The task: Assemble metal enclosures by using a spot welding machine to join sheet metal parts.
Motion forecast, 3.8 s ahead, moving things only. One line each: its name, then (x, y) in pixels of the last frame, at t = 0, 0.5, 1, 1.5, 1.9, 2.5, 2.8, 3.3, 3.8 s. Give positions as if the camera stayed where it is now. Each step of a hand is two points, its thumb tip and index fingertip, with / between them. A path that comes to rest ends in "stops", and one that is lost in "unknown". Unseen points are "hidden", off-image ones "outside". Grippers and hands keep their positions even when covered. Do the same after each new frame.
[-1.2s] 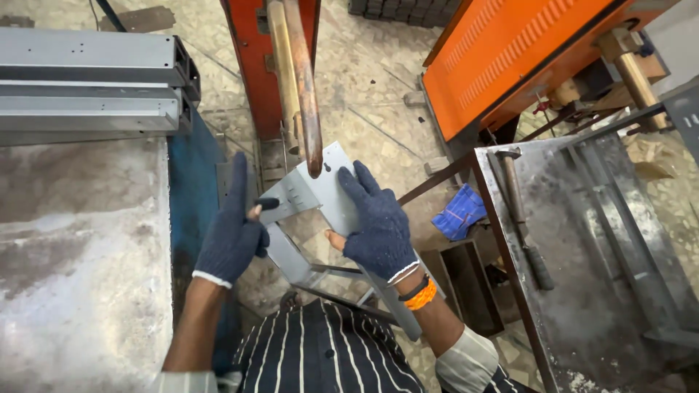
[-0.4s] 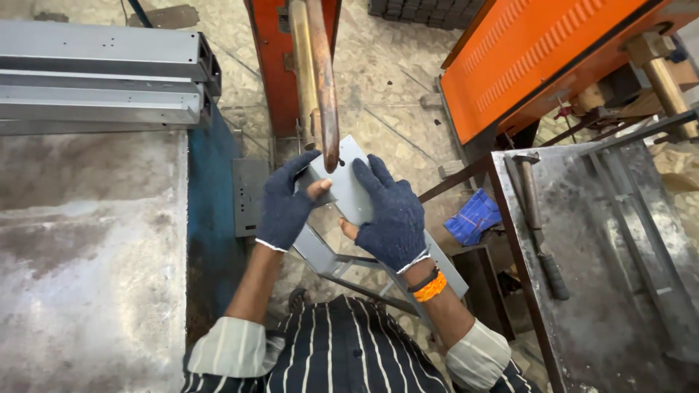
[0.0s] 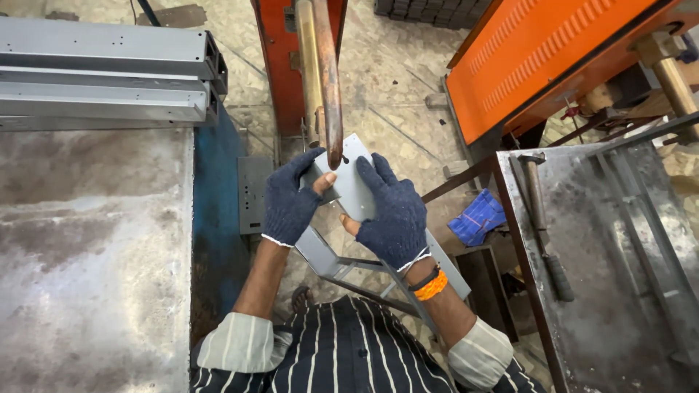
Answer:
left hand: (334, 176)/(319, 152) (330, 175)/(311, 149) (311, 148)/(313, 150) (313, 151)/(314, 147) (315, 147)/(315, 146) (326, 162)/(301, 142) (316, 165)/(315, 137) (318, 162)/(327, 148) (320, 164)/(323, 150)

